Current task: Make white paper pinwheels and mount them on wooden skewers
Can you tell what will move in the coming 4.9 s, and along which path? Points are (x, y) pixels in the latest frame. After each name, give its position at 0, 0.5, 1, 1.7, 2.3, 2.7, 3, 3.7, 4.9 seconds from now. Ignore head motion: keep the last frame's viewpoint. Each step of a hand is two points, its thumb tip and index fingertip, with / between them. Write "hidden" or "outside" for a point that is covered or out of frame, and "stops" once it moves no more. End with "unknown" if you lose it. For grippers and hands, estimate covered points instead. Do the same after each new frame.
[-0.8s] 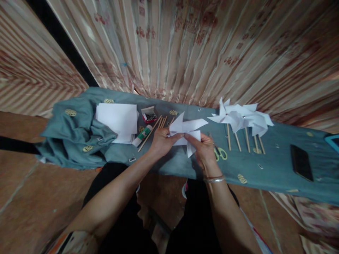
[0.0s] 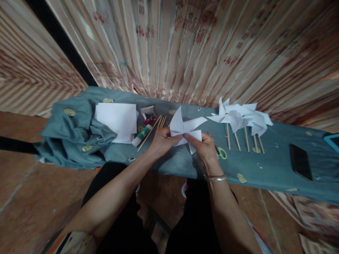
white paper pinwheel: (184, 133) (184, 133) (185, 135) (189, 137) (195, 146) (198, 146) (198, 147) (199, 146) (199, 152)
wooden skewer: (171, 124) (171, 124) (171, 124) (171, 124) (171, 123) (184, 128) (190, 135) (193, 138) (198, 142)
left hand: (184, 137)/(182, 136) (183, 135)/(180, 133) (184, 138)/(182, 136) (187, 137)/(185, 137) (167, 130)/(171, 125) (180, 130)/(181, 125) (186, 138)/(183, 136) (186, 141)/(186, 140) (188, 145)/(190, 145)
right hand: (183, 136)/(186, 134) (193, 133)/(189, 135) (189, 140)/(188, 138) (191, 140)/(192, 137) (199, 150)/(198, 146) (202, 149)/(200, 148) (206, 149)/(204, 148) (207, 149)/(204, 144) (209, 153)/(204, 145)

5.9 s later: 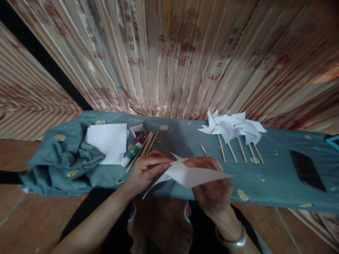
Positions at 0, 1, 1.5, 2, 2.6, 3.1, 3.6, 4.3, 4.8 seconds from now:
white paper pinwheel: (181, 173) (183, 160) (176, 168) (167, 176) (164, 181) stops
wooden skewer: (171, 164) hidden hidden (163, 226) (160, 227) (162, 226) (162, 227) (161, 225) (159, 221)
left hand: (170, 164)/(174, 164) (167, 163)/(173, 161) (165, 182)/(166, 187) (171, 195)/(168, 192) (167, 199)/(163, 197) (167, 201)/(167, 201) (168, 201)/(167, 202) (164, 201)/(170, 210) (163, 197)/(171, 208)
right hand: (192, 173)/(185, 166) (185, 162)/(185, 159) (177, 170)/(177, 163) (170, 174)/(169, 170) (167, 180)/(165, 176) (167, 178)/(165, 174) (166, 178)/(165, 171) (166, 179)/(167, 172) (166, 178)/(165, 174)

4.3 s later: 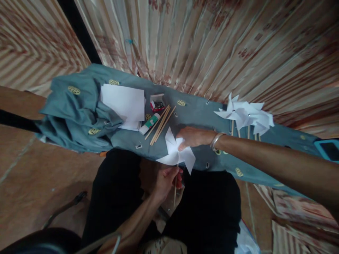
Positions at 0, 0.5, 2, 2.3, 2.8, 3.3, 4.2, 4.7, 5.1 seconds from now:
white paper pinwheel: (178, 150) (178, 151) (195, 124) (212, 84) (201, 84) (204, 79) (209, 94) stops
wooden skewer: (176, 183) (175, 180) (195, 166) (205, 131) (194, 123) (195, 114) (198, 124) (198, 126) (199, 128)
left hand: (182, 166)/(182, 173) (181, 164)/(183, 172) (203, 147)/(199, 152) (218, 112)/(211, 120) (204, 106)/(200, 114) (198, 116)/(195, 115) (204, 127)/(197, 124) (204, 127)/(197, 125) (208, 127)/(200, 126)
right hand: (180, 150)/(179, 145) (179, 149)/(178, 146) (252, 105)/(242, 101) (238, 117)/(227, 115) (191, 129)/(187, 135) (192, 120)/(188, 128) (216, 112)/(216, 111) (214, 113)/(211, 120) (208, 114)/(204, 123)

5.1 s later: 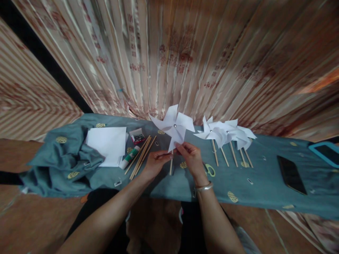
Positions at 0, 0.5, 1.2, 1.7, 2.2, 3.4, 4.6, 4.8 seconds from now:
white paper pinwheel: (175, 126) (183, 132) (178, 127) (174, 125) (176, 126) (181, 129) (176, 128) (177, 127)
wooden skewer: (172, 157) (175, 163) (173, 155) (171, 152) (171, 159) (175, 158) stops
left hand: (177, 156)/(175, 154) (180, 163)/(177, 159) (177, 158)/(174, 154) (175, 155)/(172, 152) (176, 155)/(174, 157) (178, 161)/(175, 157) (176, 157)/(174, 153) (176, 157)/(174, 154)
right hand: (176, 144)/(176, 152) (204, 137)/(206, 133) (195, 140)/(195, 139) (185, 145)/(185, 150) (173, 150)/(173, 158) (194, 143)/(196, 138) (176, 148)/(177, 156) (188, 145)/(187, 152)

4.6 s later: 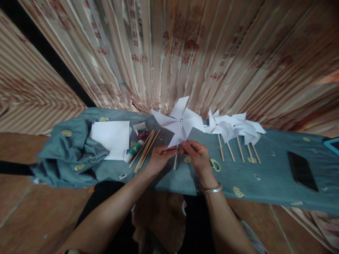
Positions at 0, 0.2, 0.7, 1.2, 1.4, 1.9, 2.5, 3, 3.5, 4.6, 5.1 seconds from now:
white paper pinwheel: (181, 121) (181, 120) (188, 126) (184, 122) (182, 120) (182, 119) (173, 114) (178, 110) (183, 115) (181, 120) (181, 119)
wooden skewer: (176, 152) (177, 150) (180, 155) (178, 150) (178, 148) (177, 148) (173, 146) (173, 142) (175, 148) stops
left hand: (180, 151)/(178, 147) (181, 151)/(178, 148) (183, 157)/(181, 152) (182, 152)/(178, 149) (182, 151)/(178, 148) (182, 151)/(178, 148) (177, 145)/(175, 143) (175, 147)/(175, 145) (176, 152)/(175, 151) (175, 155)/(172, 152) (176, 154)/(172, 151)
right hand: (181, 142)/(181, 150) (194, 138)/(192, 146) (210, 137)/(210, 136) (199, 140)/(200, 141) (192, 142)/(193, 144) (182, 145)/(183, 147) (171, 156)/(171, 158) (168, 153)/(169, 157) (199, 135)/(197, 136) (198, 132)/(197, 135) (192, 135)/(193, 137)

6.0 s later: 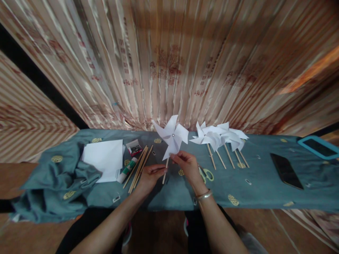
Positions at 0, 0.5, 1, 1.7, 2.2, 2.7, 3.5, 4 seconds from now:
white paper pinwheel: (173, 135) (173, 135) (200, 129) (200, 134) (198, 135) (196, 138) stops
wooden skewer: (167, 163) (168, 165) (205, 153) (209, 148) (206, 149) (201, 152) (185, 165) (185, 165)
left hand: (170, 169)/(167, 167) (170, 170)/(169, 167) (171, 172)/(170, 165) (173, 175)/(172, 168) (173, 175)/(172, 169) (169, 179)/(170, 173) unknown
right hand: (170, 156)/(173, 160) (165, 162)/(165, 163) (200, 150)/(200, 151) (205, 153)/(206, 154) (204, 152)/(206, 153) (202, 149)/(203, 151) (150, 240)/(138, 231) (100, 223)/(99, 221)

